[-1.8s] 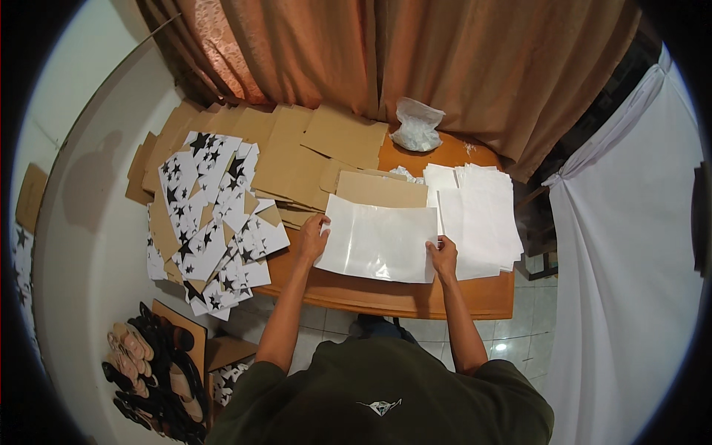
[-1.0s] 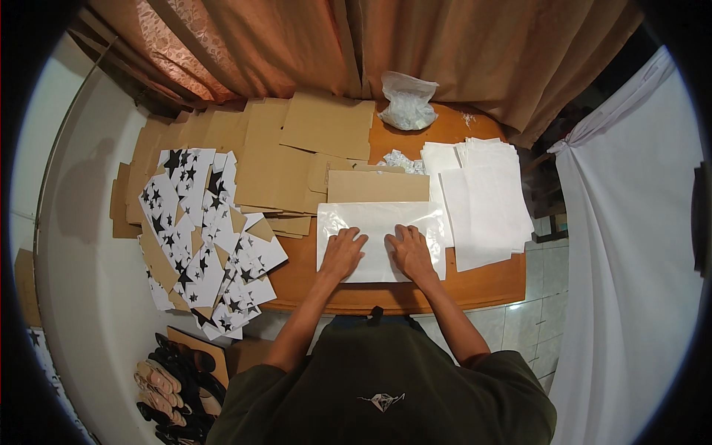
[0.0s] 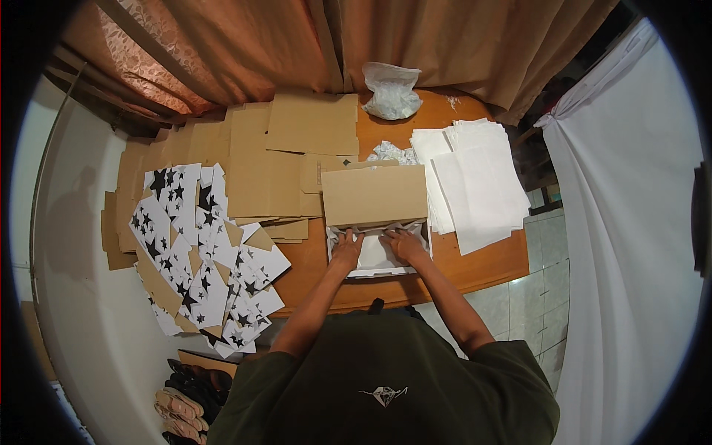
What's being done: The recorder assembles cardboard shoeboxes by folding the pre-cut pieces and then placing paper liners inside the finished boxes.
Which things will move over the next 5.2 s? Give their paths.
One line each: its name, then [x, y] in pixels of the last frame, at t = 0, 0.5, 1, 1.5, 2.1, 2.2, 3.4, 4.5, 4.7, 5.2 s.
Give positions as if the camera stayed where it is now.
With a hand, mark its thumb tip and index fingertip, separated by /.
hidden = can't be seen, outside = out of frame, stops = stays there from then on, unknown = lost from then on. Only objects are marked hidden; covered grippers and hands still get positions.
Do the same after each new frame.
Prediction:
white paper liner sheet: [376, 249] [373, 258] [368, 260] [366, 255] [366, 255] [368, 258] [364, 263] stops
small white silica gel packet: hidden hidden hidden hidden hidden hidden hidden [406, 180] [413, 169] [426, 189]
left hand: [349, 259]/[360, 235] [347, 266]/[359, 241] [343, 276]/[353, 247] [369, 269]/[355, 268] [363, 267]/[355, 265] [365, 269]/[355, 260] [433, 213]/[424, 205] [406, 186]/[398, 178] [410, 177]/[404, 169] [422, 194]/[415, 190]
right hand: [393, 246]/[379, 236] [390, 253]/[375, 245] [384, 253]/[369, 248] [387, 260]/[387, 256] [385, 260]/[384, 254] [387, 259]/[387, 254] [440, 213]/[438, 200] [411, 177]/[406, 173] [417, 169]/[414, 167] [428, 186]/[425, 185]

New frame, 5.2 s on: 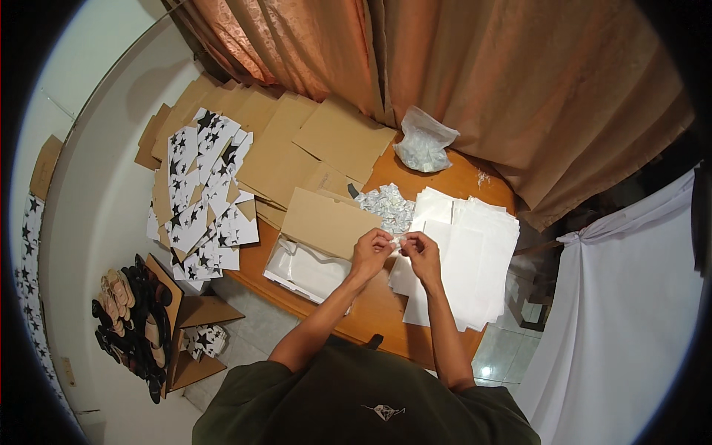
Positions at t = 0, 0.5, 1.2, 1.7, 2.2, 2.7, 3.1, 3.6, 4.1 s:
star-patterned shoebox: [320, 249] [320, 249] [319, 250] [324, 252] [301, 259] [299, 273] [306, 277] [305, 278] [319, 274]
small white silica gel packet: [396, 243] [327, 266] [315, 270] stops
left hand: [392, 245]/[389, 238] [324, 266]/[324, 259] [328, 212]/[333, 202] [336, 200]/[340, 194] [309, 228]/[313, 223] [291, 280]/[299, 267] [278, 275]/[285, 264] [270, 263]/[275, 253] [280, 266]/[283, 255]
right hand: [401, 241]/[402, 239] [337, 266]/[337, 264] [341, 231]/[348, 225] [360, 211]/[360, 201] [330, 235]/[334, 232] [316, 288]/[318, 280] [318, 292]/[319, 285] [312, 291]/[310, 279] [288, 274]/[287, 260]

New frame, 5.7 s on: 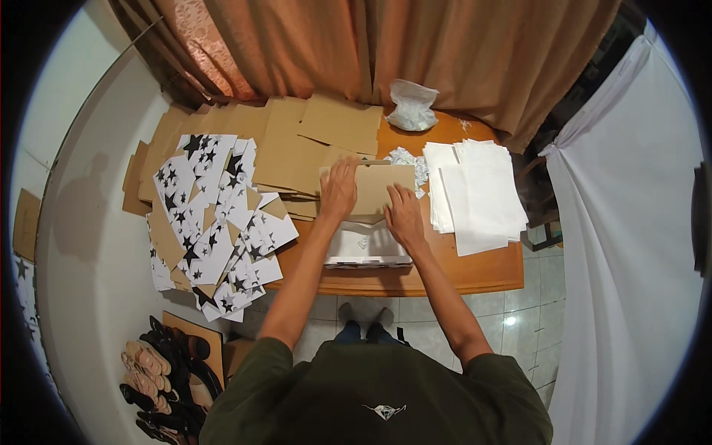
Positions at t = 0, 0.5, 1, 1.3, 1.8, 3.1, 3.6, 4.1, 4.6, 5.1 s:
star-patterned shoebox: [368, 222] [365, 220] [365, 236] stops
left hand: [354, 183]/[358, 162] [345, 182]/[346, 163] [353, 243]/[351, 231] [355, 265]/[356, 251] [355, 261]/[357, 253] [347, 259]/[361, 250] [354, 265]/[359, 255] stops
right hand: [388, 210]/[392, 191] [377, 173]/[379, 158] [374, 247]/[374, 235] [380, 268]/[374, 253] [382, 264]/[380, 252] [384, 262]/[386, 250] [370, 267]/[372, 260] [369, 267]/[367, 258] [371, 273]/[364, 260] [373, 272]/[369, 264]

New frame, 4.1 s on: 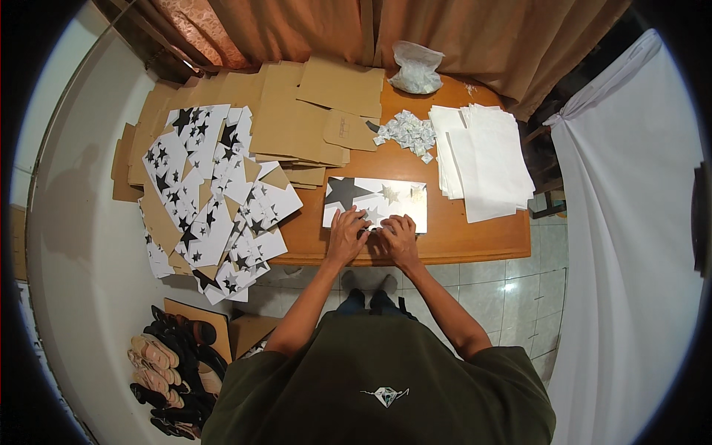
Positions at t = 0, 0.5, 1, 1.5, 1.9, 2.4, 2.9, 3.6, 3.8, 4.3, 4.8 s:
star-patterned shoebox: [375, 205] [376, 205] [376, 205] [376, 205] [376, 206] [376, 204] [377, 204] [378, 204] [374, 206] [384, 209] [344, 292]
left hand: [367, 232]/[369, 223] [369, 233]/[370, 224] [368, 234]/[371, 225] [368, 236]/[373, 228] [370, 235]/[373, 227] [374, 236]/[376, 218] [374, 232]/[376, 217] [408, 239]/[401, 236] [417, 242]/[395, 240] [401, 241]/[368, 246] [367, 313]/[319, 332]
right hand: [381, 237]/[379, 228] [382, 243]/[375, 229] [384, 241]/[380, 233] [387, 242]/[381, 232] [385, 237]/[383, 228] [385, 233]/[385, 224] [385, 233]/[385, 221] [423, 191]/[422, 177] [416, 192]/[411, 179] [420, 213]/[408, 191] [383, 261]/[362, 230]

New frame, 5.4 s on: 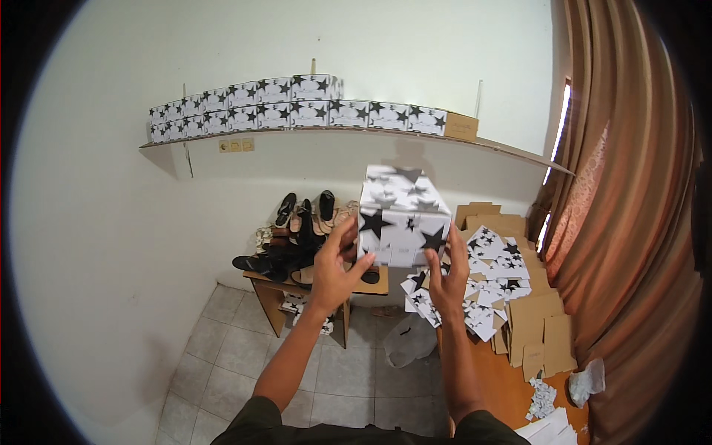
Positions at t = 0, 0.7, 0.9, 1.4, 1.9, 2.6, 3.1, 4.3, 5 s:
star-patterned shoebox: [403, 217] [371, 81] [361, 76] [352, 84] stops
left hand: [371, 258]/[355, 217] [346, 93]/[340, 69] [340, 86]/[339, 69] [335, 92]/[334, 78] [337, 98]/[338, 88] [345, 105]/[345, 94] [332, 170]/[335, 158] [437, 275]/[436, 273] [456, 271]/[452, 263]
right hand: [428, 251]/[450, 222] [389, 92]/[402, 73] [371, 90]/[382, 69] [359, 95]/[368, 77] [358, 97]/[362, 85] [355, 105]/[364, 93] [370, 164]/[388, 147] [463, 290]/[475, 288] [473, 289]/[484, 286]

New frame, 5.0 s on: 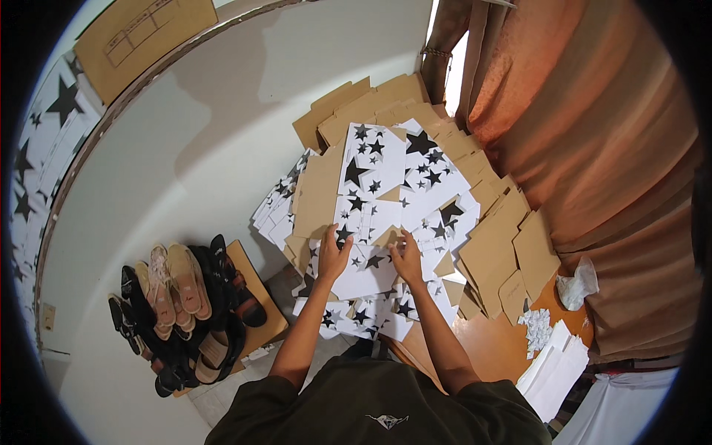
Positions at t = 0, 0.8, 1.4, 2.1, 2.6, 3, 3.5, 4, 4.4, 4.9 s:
star-patterned pre-cut box blank: [354, 187] [352, 183] [451, 208] [548, 376] [558, 403] [550, 411] [581, 394] [587, 395] [561, 396] [551, 387]
left hand: [351, 240]/[336, 224] [357, 239]/[358, 214] [390, 268]/[388, 260] [486, 391]/[510, 388] [512, 405]/[512, 371] [523, 427]/[532, 385] [541, 430]/[554, 383] [560, 404]/[553, 398] [541, 387]/[539, 380] [538, 368]/[528, 366]
right hand: [390, 246]/[403, 230] [398, 218]/[397, 216] [465, 260]/[460, 247] [552, 376]/[547, 362] [511, 419]/[526, 405] [514, 441]/[533, 406] [533, 423]/[558, 390] [551, 400]/[565, 383] [563, 382]/[567, 377] [549, 376]/[556, 369]

